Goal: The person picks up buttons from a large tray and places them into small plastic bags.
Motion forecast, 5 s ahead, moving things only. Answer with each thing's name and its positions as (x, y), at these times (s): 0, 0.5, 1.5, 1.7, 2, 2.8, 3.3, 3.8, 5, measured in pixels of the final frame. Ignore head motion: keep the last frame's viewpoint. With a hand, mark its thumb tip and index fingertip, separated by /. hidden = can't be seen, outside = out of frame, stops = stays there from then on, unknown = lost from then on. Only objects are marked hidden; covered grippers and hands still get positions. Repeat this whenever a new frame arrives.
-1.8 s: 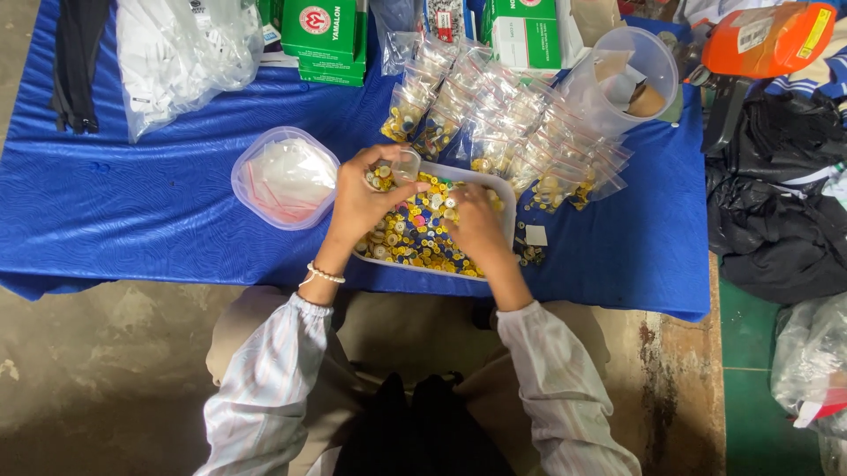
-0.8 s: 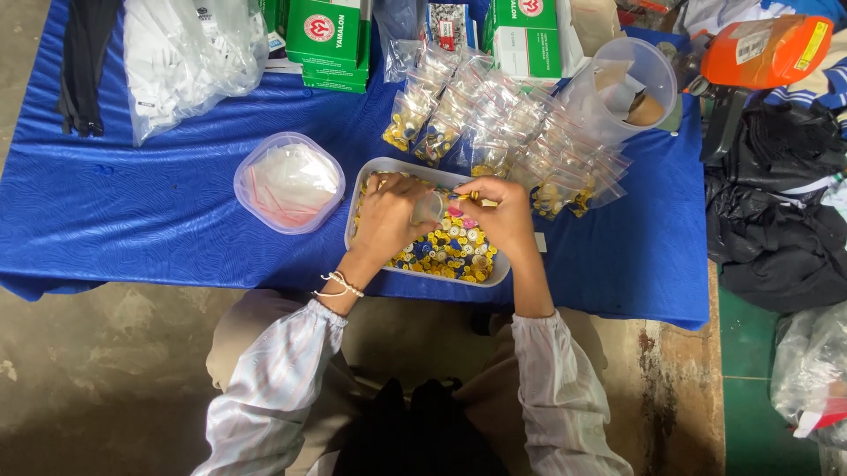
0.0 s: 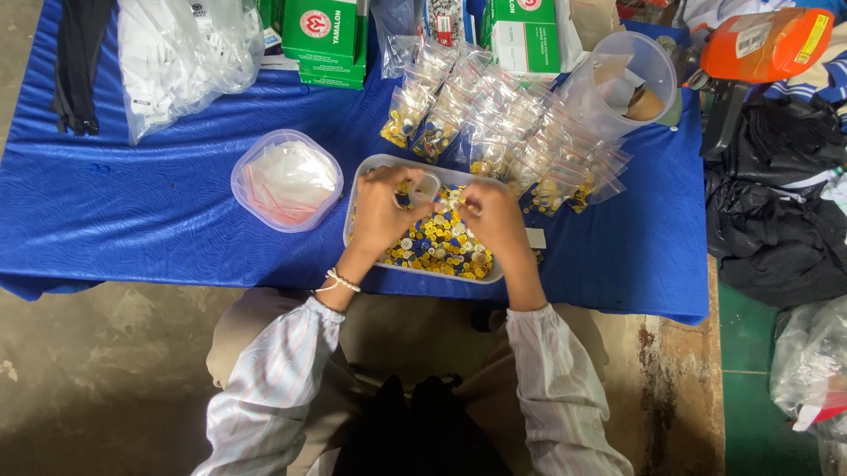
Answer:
small clear zip bag: (418, 190) (411, 184) (437, 214) (435, 213) (418, 188) (436, 207) (442, 215) (447, 194) (595, 226)
left hand: (432, 204)/(422, 181) (436, 200)/(422, 164) (447, 229)/(438, 199) (444, 227)/(439, 199) (436, 201)/(426, 171) (439, 222)/(437, 189) (449, 224)/(441, 201) (447, 197)/(436, 176) (381, 160)/(384, 142)
right hand: (454, 208)/(460, 201) (412, 258)/(411, 249) (454, 206)/(445, 193) (449, 211)/(441, 198) (434, 233)/(442, 232) (454, 223)/(451, 207) (462, 209)/(441, 194) (447, 204)/(445, 183) (612, 209)/(601, 206)

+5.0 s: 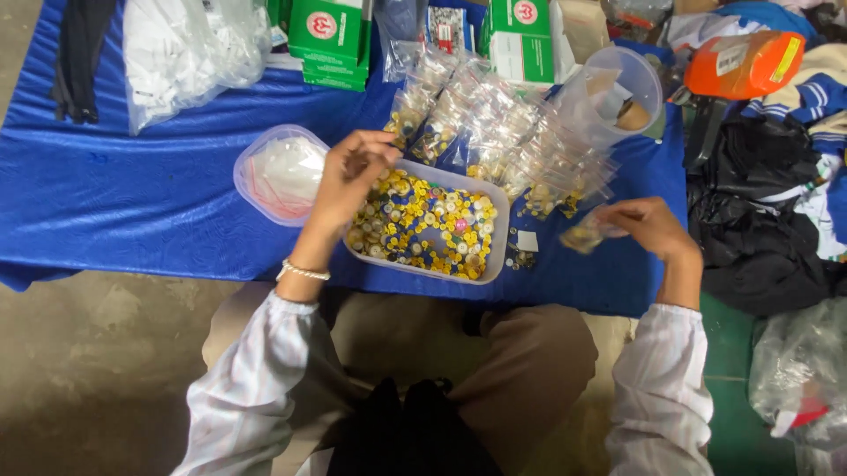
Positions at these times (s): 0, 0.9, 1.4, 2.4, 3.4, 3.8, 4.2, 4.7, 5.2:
small clear zip bag: (589, 231) (588, 211) stops
small clear zip bag: hidden hidden (430, 184) (454, 223) (442, 213) (450, 207) (444, 209) (451, 206) (454, 214)
left hand: (390, 155)/(393, 138) (296, 156)/(285, 148) (405, 166)/(393, 144) (455, 213)/(454, 216) (423, 208)/(430, 198) (443, 213)/(442, 200) (433, 204)/(427, 178) (436, 208)/(437, 204) (447, 216)/(444, 209)
right hand: (605, 216)/(595, 212) (612, 194)/(620, 184) (436, 210)/(431, 210) (456, 222)/(455, 217) (446, 223)/(446, 206) (459, 208)/(459, 189) (475, 259)/(467, 226) (466, 223)/(464, 207) (465, 211)/(461, 207)

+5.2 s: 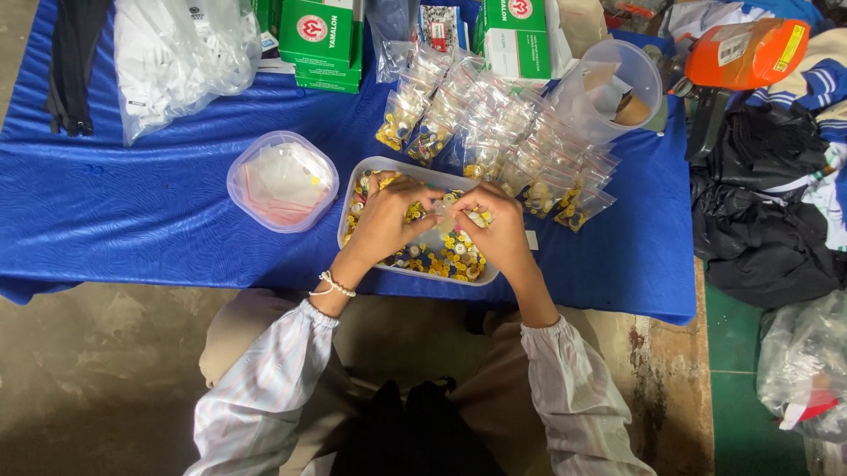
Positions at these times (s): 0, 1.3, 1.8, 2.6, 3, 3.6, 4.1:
small clear zip bag: (445, 216) (442, 216) (423, 201) (427, 214) (435, 220) (417, 191) (421, 199)
left hand: (437, 218)/(435, 211) (446, 228)/(446, 201) (430, 216)/(424, 185) (432, 229)/(428, 199) (440, 234)/(433, 205) (440, 209)/(419, 179) (434, 218)/(424, 183)
right hand: (456, 212)/(452, 209) (453, 214)/(442, 208) (456, 225)/(456, 201) (464, 236)/(460, 222) (448, 214)/(445, 196) (451, 254)/(449, 232) (461, 262)/(455, 252)

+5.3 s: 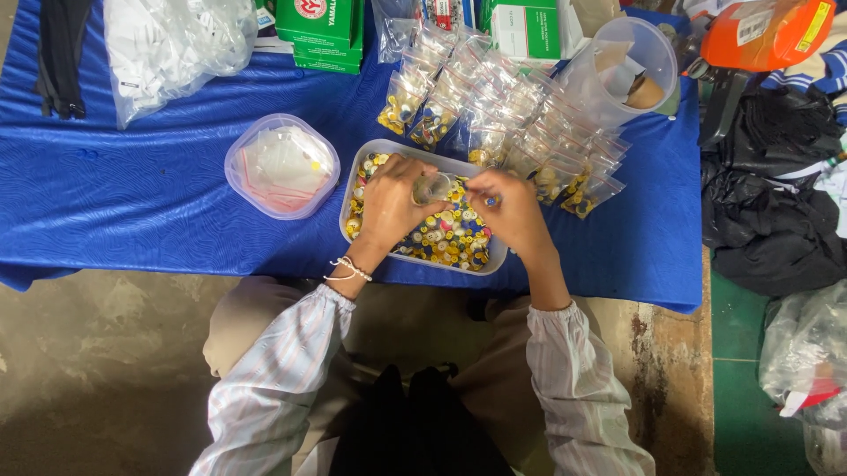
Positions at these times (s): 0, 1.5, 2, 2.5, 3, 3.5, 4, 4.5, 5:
small clear zip bag: (431, 189) (440, 199) (442, 185) (424, 175) (437, 194) (441, 200) (446, 191) (481, 195) (607, 208)
left hand: (442, 207)/(431, 177) (451, 214)/(439, 187) (455, 206)/(451, 175) (450, 196)/(437, 154) (442, 213)/(441, 182) (451, 220)/(443, 194) (441, 191)/(463, 168) (412, 154)/(396, 117) (284, 122)/(284, 113)
right hand: (474, 196)/(464, 185) (458, 196)/(444, 177) (473, 194)/(459, 159) (425, 241)/(426, 234) (464, 198)/(457, 184) (458, 203)/(450, 194) (451, 208)/(451, 163) (475, 191)/(477, 198) (616, 203)/(622, 203)

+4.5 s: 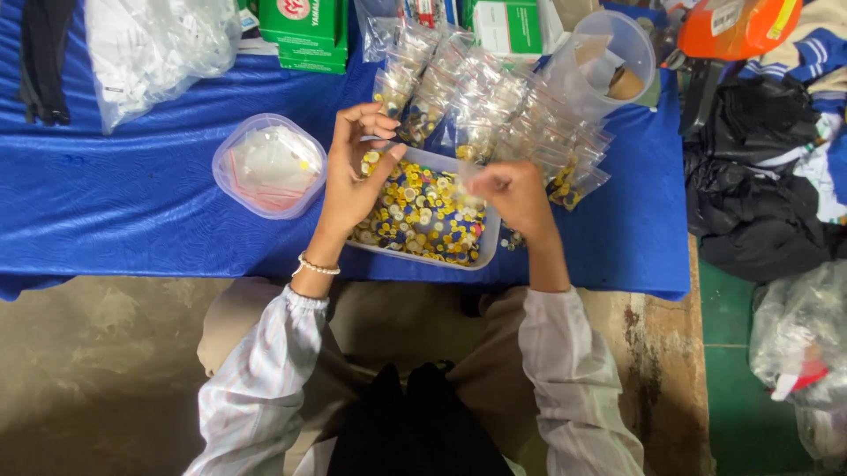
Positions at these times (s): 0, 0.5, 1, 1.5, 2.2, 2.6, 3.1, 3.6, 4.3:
small clear zip bag: (470, 185) (594, 193) (571, 194) stops
small clear zip bag: hidden hidden hidden (286, 139) (432, 161) (437, 165) (437, 165) (438, 203) (444, 201)
left hand: (399, 145)/(381, 109) (270, 119)/(270, 110) (272, 148)/(269, 145) (280, 142)/(291, 139) (302, 150)/(303, 133) (311, 176)/(302, 165) (321, 152)/(323, 148) (441, 203)/(443, 201) (439, 195)/(448, 200)
right hand: (463, 181)/(466, 187) (602, 187)/(608, 188) (581, 186)/(587, 174) (567, 186)/(572, 177) (450, 181)/(453, 177) (451, 183)/(453, 173) (462, 179)/(457, 165) (442, 185)/(445, 186) (450, 193)/(456, 198)

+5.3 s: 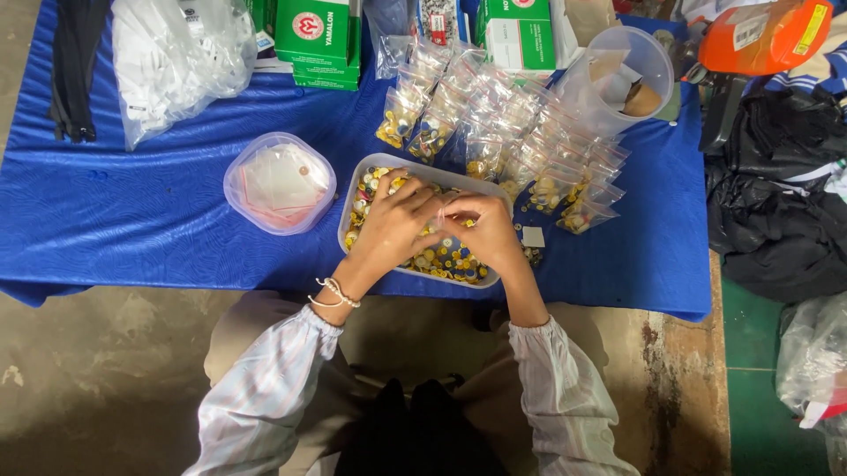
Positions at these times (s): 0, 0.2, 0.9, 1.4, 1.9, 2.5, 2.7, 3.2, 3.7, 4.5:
small clear zip bag: (441, 219) (440, 217) (387, 175) (406, 187) (432, 210) (431, 205) (404, 183) (389, 172) (419, 188) (438, 204)
left hand: (442, 231)/(444, 204) (442, 218)/(441, 201) (406, 190)/(397, 146) (416, 206)/(412, 155) (444, 221)/(441, 182) (443, 211)/(438, 181) (437, 196)/(420, 160) (420, 180)/(391, 133) (435, 199)/(425, 149) (448, 215)/(443, 164)
right hand: (438, 218)/(435, 208) (431, 215)/(441, 203) (392, 254)/(406, 242) (418, 252)/(416, 238) (444, 200)/(449, 182) (448, 190)/(447, 178) (450, 200)/(444, 190) (395, 239)/(379, 224) (457, 208)/(451, 191) (455, 195)/(449, 182)

